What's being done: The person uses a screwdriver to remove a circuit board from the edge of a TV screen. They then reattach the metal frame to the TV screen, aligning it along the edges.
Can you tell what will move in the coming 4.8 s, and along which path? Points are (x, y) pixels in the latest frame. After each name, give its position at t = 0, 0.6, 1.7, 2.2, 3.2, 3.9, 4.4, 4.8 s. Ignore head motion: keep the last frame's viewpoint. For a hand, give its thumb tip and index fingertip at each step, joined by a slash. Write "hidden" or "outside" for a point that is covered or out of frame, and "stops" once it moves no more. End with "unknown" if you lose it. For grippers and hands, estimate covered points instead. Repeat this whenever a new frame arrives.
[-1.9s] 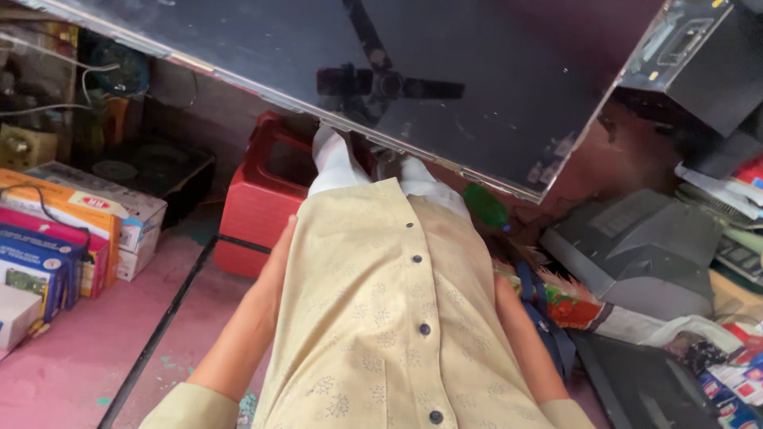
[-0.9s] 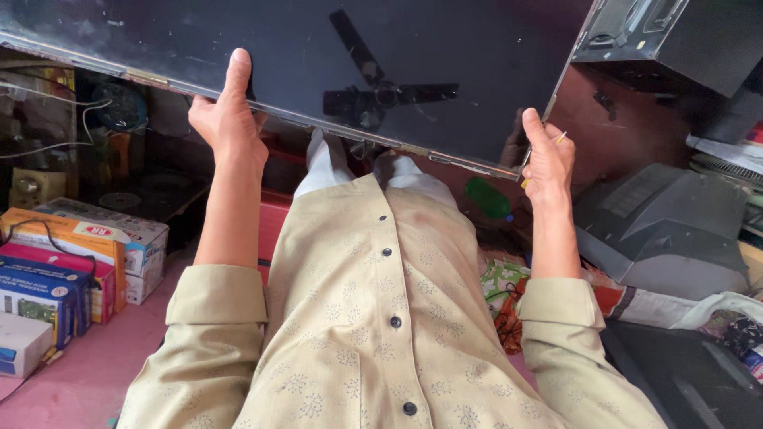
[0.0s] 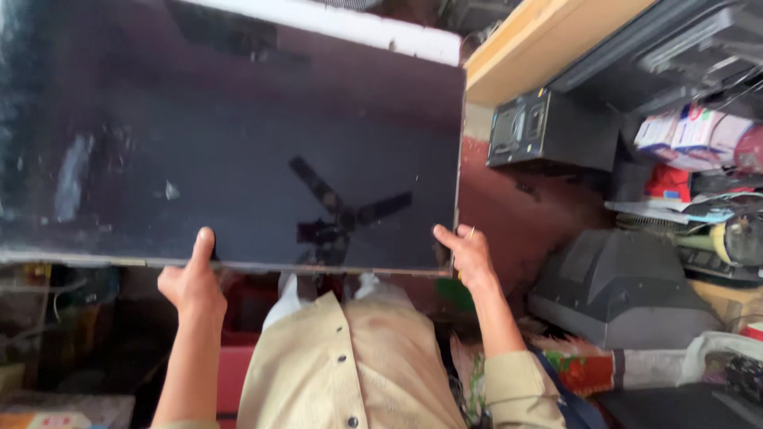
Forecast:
flat black TV screen panel: (227, 143) (238, 139) (299, 155) (311, 142) (232, 161) (227, 171) (226, 168) (247, 162)
small yellow-handled screwdriver: (454, 262) (463, 270) (478, 257) (474, 254) (467, 250) hidden hidden hidden
left hand: (207, 230)/(195, 226) (205, 236)/(203, 239) (12, 219)/(13, 228) (17, 217)/(15, 236) outside/(4, 216) outside/(10, 197) outside (32, 303)/(24, 322)
right hand: (437, 230)/(439, 234) (438, 231)/(444, 235) (463, 198)/(458, 209) (460, 205)/(464, 212) (459, 198)/(451, 206) (442, 184)/(441, 184) (467, 186)/(466, 182) (528, 238)/(532, 239)

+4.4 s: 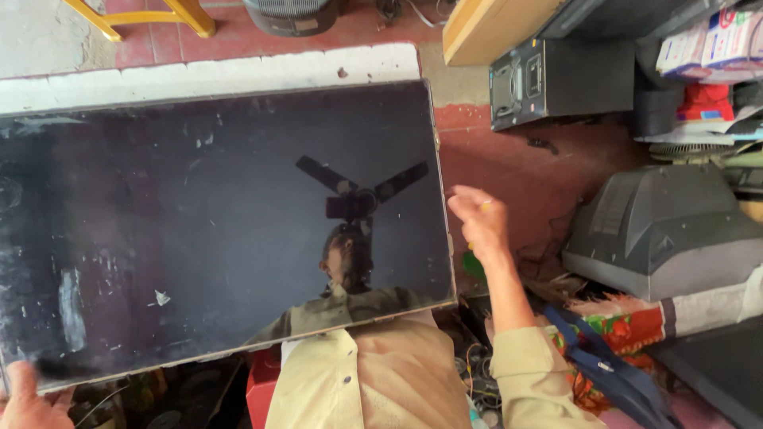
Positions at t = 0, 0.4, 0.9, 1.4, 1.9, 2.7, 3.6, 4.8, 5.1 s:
flat black TV screen panel: (221, 226) (240, 213) (240, 213) (240, 213) (240, 213) (240, 213) (240, 213) (341, 248) (337, 268)
left hand: (20, 365)/(6, 355) (86, 405)/(86, 421) (273, 386)/(287, 406) (199, 358)/(220, 377) (301, 416)/outside (343, 412)/(368, 402) (330, 400)/(336, 398) (323, 399)/(329, 394) (325, 398)/(330, 393)
right hand: (457, 202)/(456, 195) (535, 237)/(540, 236) (489, 276)/(486, 276) (426, 391)/(415, 393) (491, 304)/(491, 299) (502, 261)/(501, 258) (442, 296)/(450, 292) (446, 289)/(446, 286) (449, 293)/(444, 286)

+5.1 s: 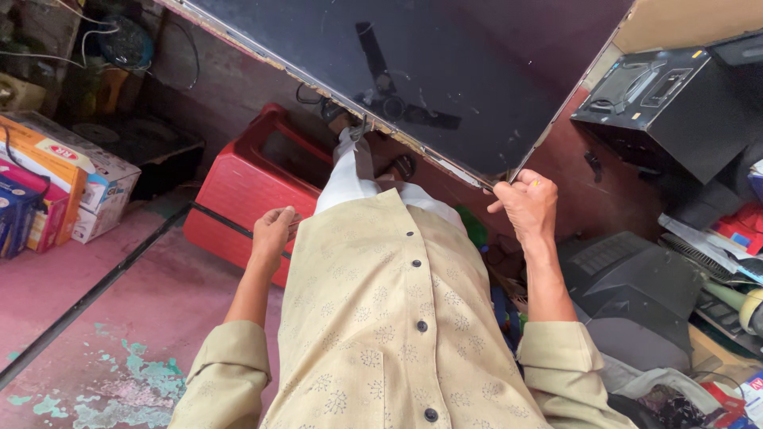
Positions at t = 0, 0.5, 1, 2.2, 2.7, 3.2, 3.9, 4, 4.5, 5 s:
flat black TV screen panel: (435, 60) (447, 53) (447, 53) (447, 53) (447, 53) (447, 53) (436, 20) (430, 14) outside outside
small yellow-handled screwdriver: hidden (531, 238) hidden hidden (560, 254) (523, 226) (517, 228) stops
left hand: (291, 206)/(295, 208) (383, 164)/(386, 161) (407, 140)/(415, 152) (398, 156)/(403, 170) (323, 246)/(311, 267) (319, 255)/(354, 259) (315, 197)/(318, 203) (312, 206)/(315, 212) stops
right hand: (498, 183)/(494, 175) (537, 193)/(522, 187) (529, 217)/(523, 224) (531, 227)/(525, 227) (554, 205)/(561, 200) (510, 168)/(505, 175) (487, 177)/(488, 178) (488, 177)/(489, 178) (496, 182)/(493, 185) (496, 180)/(494, 185)

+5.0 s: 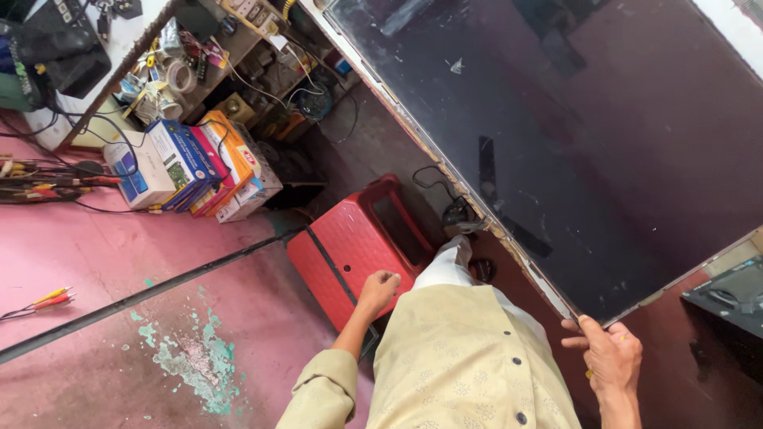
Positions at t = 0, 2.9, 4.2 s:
flat black TV screen panel: (560, 119) (559, 99) (559, 99)
left hand: (402, 270)/(401, 274) (412, 287)/(416, 297) (433, 294)/(454, 303)
right hand: (586, 318)/(582, 323) (719, 313)/(699, 297) (680, 322)/(666, 311)

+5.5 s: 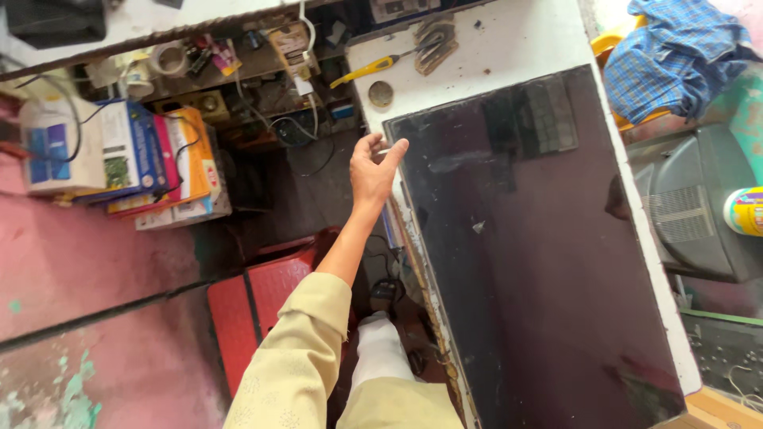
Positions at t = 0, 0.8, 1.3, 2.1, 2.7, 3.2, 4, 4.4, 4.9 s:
flat black TV screen panel: (536, 256) (519, 262) (503, 267) (531, 245) stops
thin black rectangular TV frame: (113, 313) (113, 313) (113, 313) (113, 313) (113, 313) (113, 313) outside outside (114, 337)
left hand: (403, 141)/(384, 134) (404, 136)/(399, 132) (398, 136)/(395, 129) (345, 182)/(345, 205) (305, 378)/(285, 380) outside outside outside outside

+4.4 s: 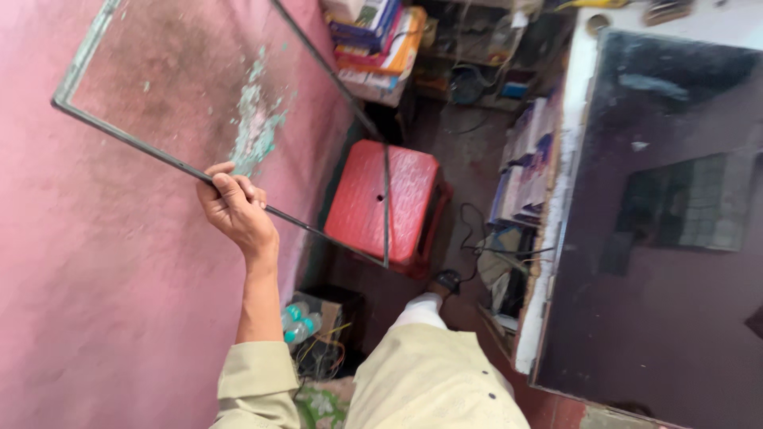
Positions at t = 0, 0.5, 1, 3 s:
thin black rectangular TV frame: (227, 113) (348, 69) (434, 33) (718, 237)
left hand: (218, 177)/(232, 173) (383, 39)/(385, 29) outside (550, 140)/(538, 123)
right hand: (662, 391)/(662, 392) (478, 326)/(518, 290) (532, 334)/(585, 310) outside

